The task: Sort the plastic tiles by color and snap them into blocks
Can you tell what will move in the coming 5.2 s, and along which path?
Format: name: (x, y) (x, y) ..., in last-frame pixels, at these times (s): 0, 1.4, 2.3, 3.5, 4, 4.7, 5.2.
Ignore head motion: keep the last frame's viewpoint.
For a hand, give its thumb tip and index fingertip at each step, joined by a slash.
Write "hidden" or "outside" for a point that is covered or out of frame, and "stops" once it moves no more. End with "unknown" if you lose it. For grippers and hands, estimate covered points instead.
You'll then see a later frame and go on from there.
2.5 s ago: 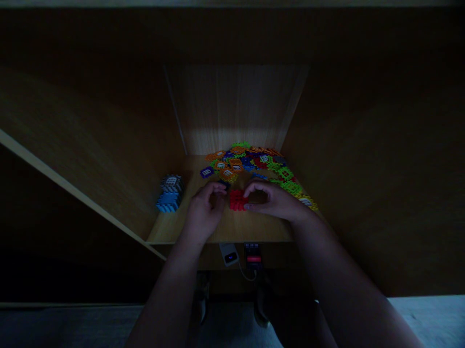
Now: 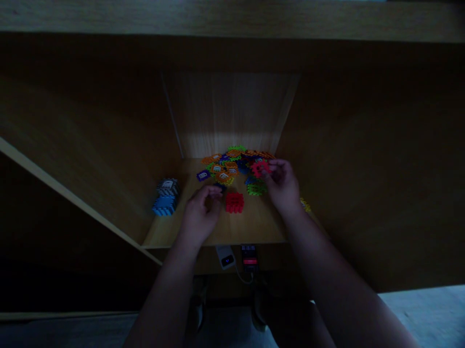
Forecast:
red plastic tile: (259, 169) (227, 191) (234, 197) stops
red plastic tile: hidden hidden hidden hidden hidden (258, 159) (240, 189)
left hand: (216, 199)/(222, 193) (220, 196)/(223, 187) (215, 194)/(216, 186) (217, 198)/(220, 190) (217, 198)/(221, 190) (217, 198)/(221, 191) (230, 197)/(226, 185)
right hand: (264, 171)/(268, 163) (235, 203)/(221, 193) (241, 204)/(240, 194) (241, 207)/(239, 196) (256, 180)/(251, 175) (261, 165)/(257, 164) (246, 194)/(247, 191)

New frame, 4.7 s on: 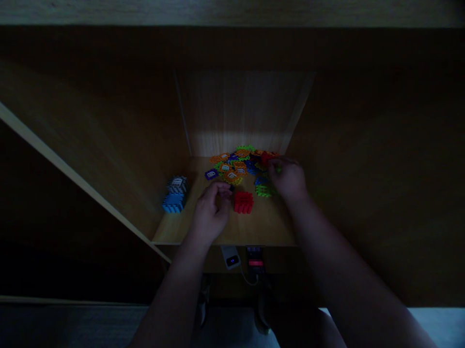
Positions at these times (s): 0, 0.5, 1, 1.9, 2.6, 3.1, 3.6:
red plastic tile: (267, 159) (250, 189) (261, 182) (240, 193) (245, 193) stops
red plastic window tile: hidden (242, 186) (228, 185) hidden (218, 193) stops
left hand: (226, 197)/(230, 190) (241, 197)/(236, 185) (229, 187)/(223, 181) (232, 189)/(234, 199) (211, 182)/(214, 187) stops
right hand: (271, 165)/(266, 164) (257, 195)/(257, 191) (263, 191)/(265, 185) (247, 208)/(244, 200) (253, 202)/(253, 190) stops

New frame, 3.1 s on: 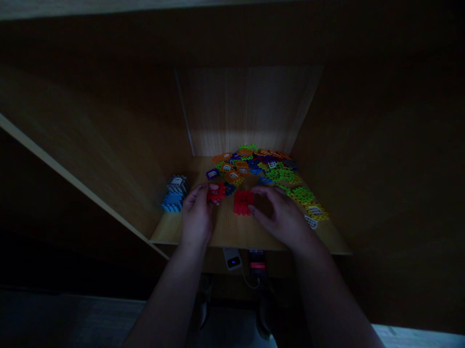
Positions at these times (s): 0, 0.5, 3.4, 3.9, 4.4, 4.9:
right hand: (252, 206)/(251, 192) (252, 207)/(250, 191) (252, 205)/(254, 190) (251, 206)/(253, 190) (254, 202)/(256, 188) (267, 185)/(263, 181)

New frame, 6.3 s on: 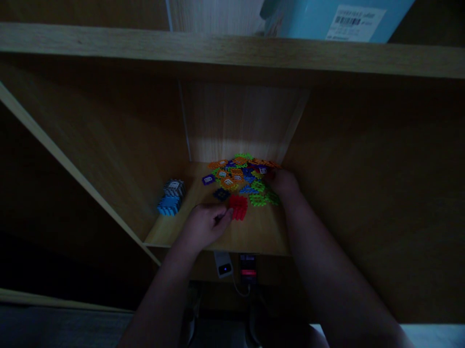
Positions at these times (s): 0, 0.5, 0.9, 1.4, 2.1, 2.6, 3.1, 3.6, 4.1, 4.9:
red plastic tile: hidden (255, 172) (236, 195) (239, 203) stops
left hand: (229, 211)/(218, 226) (225, 205)/(224, 207) (224, 207)/(231, 203) (229, 211)/(237, 208) (227, 211)/(233, 206) (232, 213)/(228, 194) stops
right hand: (264, 177)/(268, 176) (258, 169)/(258, 167) (231, 195)/(239, 190) (239, 201)/(250, 198) (244, 210)/(246, 200) (244, 207)/(247, 197) (244, 209)/(246, 197) (241, 214)/(245, 196) (242, 214)/(245, 196) (267, 179)/(265, 175)

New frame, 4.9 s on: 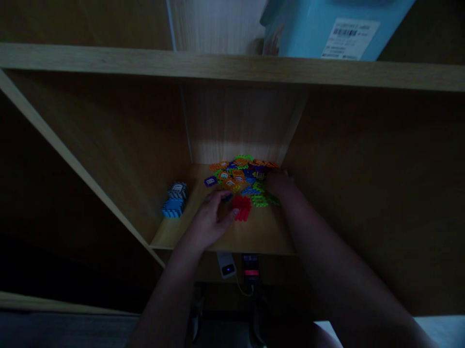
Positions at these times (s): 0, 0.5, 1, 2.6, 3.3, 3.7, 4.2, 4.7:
red plastic tile: hidden hidden hidden hidden (255, 200) (245, 203) stops
left hand: (235, 210)/(232, 195) (235, 210)/(233, 195) (235, 211)/(233, 195) (235, 210)/(233, 196) (237, 211)/(239, 199) (235, 213)/(241, 204) (232, 210)/(240, 203) (239, 215)/(232, 190)
right hand: (268, 180)/(266, 175) (268, 177)/(267, 174) (265, 177)/(263, 171) (271, 168)/(265, 164) (257, 205)/(257, 203) (251, 210)/(245, 209) (248, 214)/(246, 203) (248, 208)/(248, 199)

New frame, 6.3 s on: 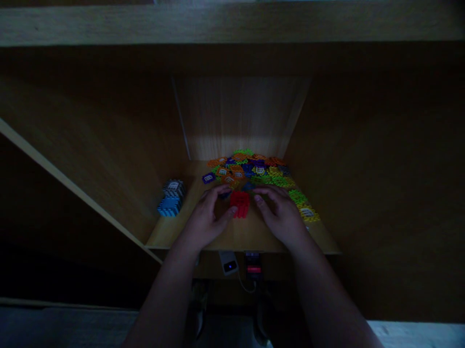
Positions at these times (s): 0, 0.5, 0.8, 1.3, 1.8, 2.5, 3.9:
red plastic tile: hidden hidden hidden (263, 162) (241, 196) stops
right hand: (257, 196)/(253, 193) (269, 173)/(266, 167) unknown

